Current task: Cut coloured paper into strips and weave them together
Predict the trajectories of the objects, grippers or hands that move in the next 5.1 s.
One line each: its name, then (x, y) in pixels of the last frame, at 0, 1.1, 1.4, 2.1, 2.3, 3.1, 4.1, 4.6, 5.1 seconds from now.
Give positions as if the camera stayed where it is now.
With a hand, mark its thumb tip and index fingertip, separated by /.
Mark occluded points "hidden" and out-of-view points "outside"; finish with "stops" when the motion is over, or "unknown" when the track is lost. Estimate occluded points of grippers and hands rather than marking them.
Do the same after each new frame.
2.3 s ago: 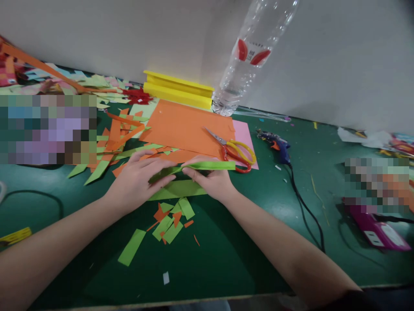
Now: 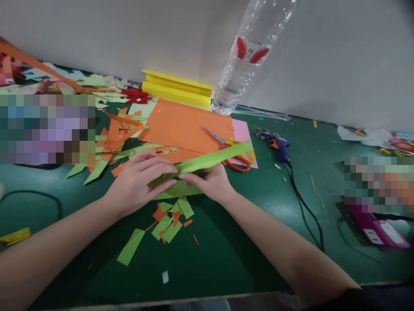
folded green paper strip: (202, 162) (203, 170) (206, 167) (210, 159) (210, 158) (216, 172) (221, 172) (218, 160) (220, 161)
left hand: (174, 179)/(175, 175) (174, 179)/(171, 176) (175, 178)/(172, 167) (172, 173)/(166, 174) (173, 174)/(168, 176) (177, 182)/(170, 183) (176, 179)/(172, 176) (175, 179)/(168, 183) (176, 181)/(167, 185)
right hand: (178, 178)/(181, 179) (177, 182)/(177, 178) (179, 175)/(180, 173) (186, 165)/(189, 165) (183, 169)/(186, 168) (177, 185)/(176, 182) (176, 177)/(178, 176) (177, 178)/(182, 178) (176, 177)/(184, 180)

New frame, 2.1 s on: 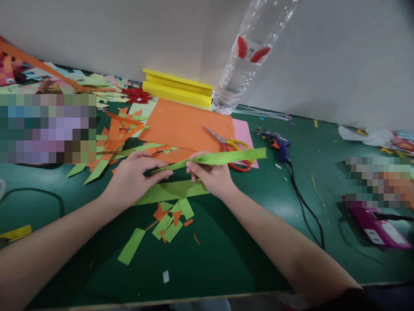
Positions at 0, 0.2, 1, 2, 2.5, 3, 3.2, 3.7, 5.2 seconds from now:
folded green paper strip: (210, 159) (210, 157) (217, 172) (222, 171) (219, 159) (221, 161) (223, 160) (220, 154) (232, 178)
left hand: (173, 173)/(166, 173) (174, 174)/(168, 176) (177, 181)/(171, 183) (177, 179)/(172, 176) (175, 179)/(168, 183) (177, 180)/(168, 185) (177, 180)/(167, 183) (176, 177)/(167, 182) (176, 180)/(167, 182)
right hand: (187, 164)/(189, 165) (183, 168)/(187, 168) (177, 185)/(176, 181) (177, 177)/(179, 176) (177, 177)/(183, 178) (177, 176)/(184, 179) (178, 174)/(185, 178) (181, 170)/(188, 173) (179, 178)/(179, 179)

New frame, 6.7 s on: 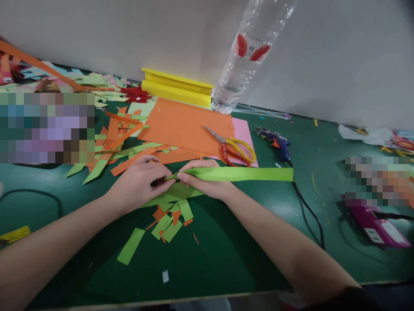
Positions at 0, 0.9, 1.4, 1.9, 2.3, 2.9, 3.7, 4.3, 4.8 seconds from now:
folded green paper strip: (225, 174) (215, 169) (213, 169) (209, 168) (208, 169) (201, 159) (201, 164) (199, 161) (199, 159)
left hand: (174, 180)/(167, 185) (171, 179)/(163, 186) (173, 180)/(166, 186) (169, 179)/(162, 187) (173, 179)/(170, 183) (170, 174)/(165, 180) (167, 172)/(166, 172) (171, 173)/(168, 175) (172, 175)/(169, 176)

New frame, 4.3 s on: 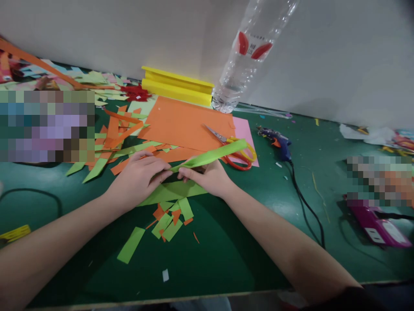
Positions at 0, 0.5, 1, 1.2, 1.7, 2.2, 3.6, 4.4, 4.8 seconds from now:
left hand: (171, 172)/(168, 174) (172, 174)/(169, 175) (172, 175)/(167, 180) (172, 175)/(168, 180) (172, 176)/(166, 182) (174, 177)/(170, 179) (170, 176)/(164, 181) (173, 175)/(170, 177) (167, 169)/(168, 172)
right hand: (178, 172)/(180, 176) (178, 171)/(181, 177) (177, 171)/(185, 181) (177, 171)/(185, 182) (176, 172)/(187, 183) (175, 175)/(182, 180) (178, 172)/(185, 178) (178, 173)/(181, 177) (180, 168)/(185, 172)

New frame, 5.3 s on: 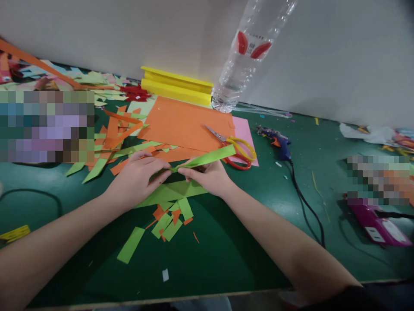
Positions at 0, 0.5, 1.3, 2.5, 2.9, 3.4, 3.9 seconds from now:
folded green paper strip: (192, 162) (190, 164) (185, 160) (181, 161) (177, 169) (174, 169) (173, 169)
left hand: (169, 172)/(168, 173) (171, 173)/(170, 175) (166, 166)/(167, 168) (159, 162)/(161, 162) (171, 172)/(169, 171) (168, 169)/(167, 173) (168, 168)/(167, 173)
right hand: (176, 173)/(182, 175) (176, 173)/(179, 174) (182, 165)/(183, 169) (183, 165)/(187, 168) (177, 174)/(177, 173) stops

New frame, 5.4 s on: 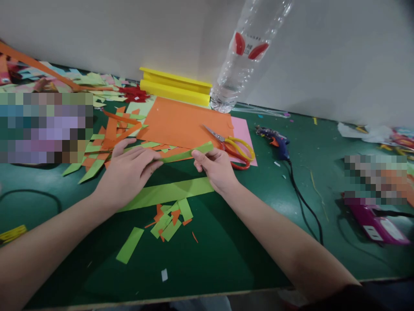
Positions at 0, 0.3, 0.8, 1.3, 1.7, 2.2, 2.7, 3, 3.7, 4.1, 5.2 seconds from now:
folded green paper strip: (169, 158) (167, 158) (165, 157) (159, 155) (161, 166) (170, 176) (178, 176) (179, 178) (177, 177) (177, 178) (165, 177)
scissors with red and yellow handles: (229, 146) (229, 146) (229, 146) (229, 146) (229, 146) (229, 146) (229, 145) (228, 146) (234, 137) (237, 133) (225, 168)
left hand: (159, 162)/(159, 166) (158, 161)/(159, 164) (156, 159)/(157, 161) (136, 147)/(142, 142) (138, 150)/(139, 151) (165, 169)/(166, 163) (169, 180)/(174, 177) (171, 181)/(176, 179) (171, 182)/(174, 180) (171, 181)/(173, 180) (172, 180)/(169, 172)
right hand: (191, 152)/(202, 164) (199, 145)/(207, 160) (206, 141)/(210, 154) (207, 144)/(210, 159) (215, 165)/(220, 175) (211, 170)/(229, 183) (237, 155)/(235, 149) (235, 156)/(235, 150) (241, 150)/(243, 148) (240, 149)/(242, 141) (232, 177)/(229, 158)

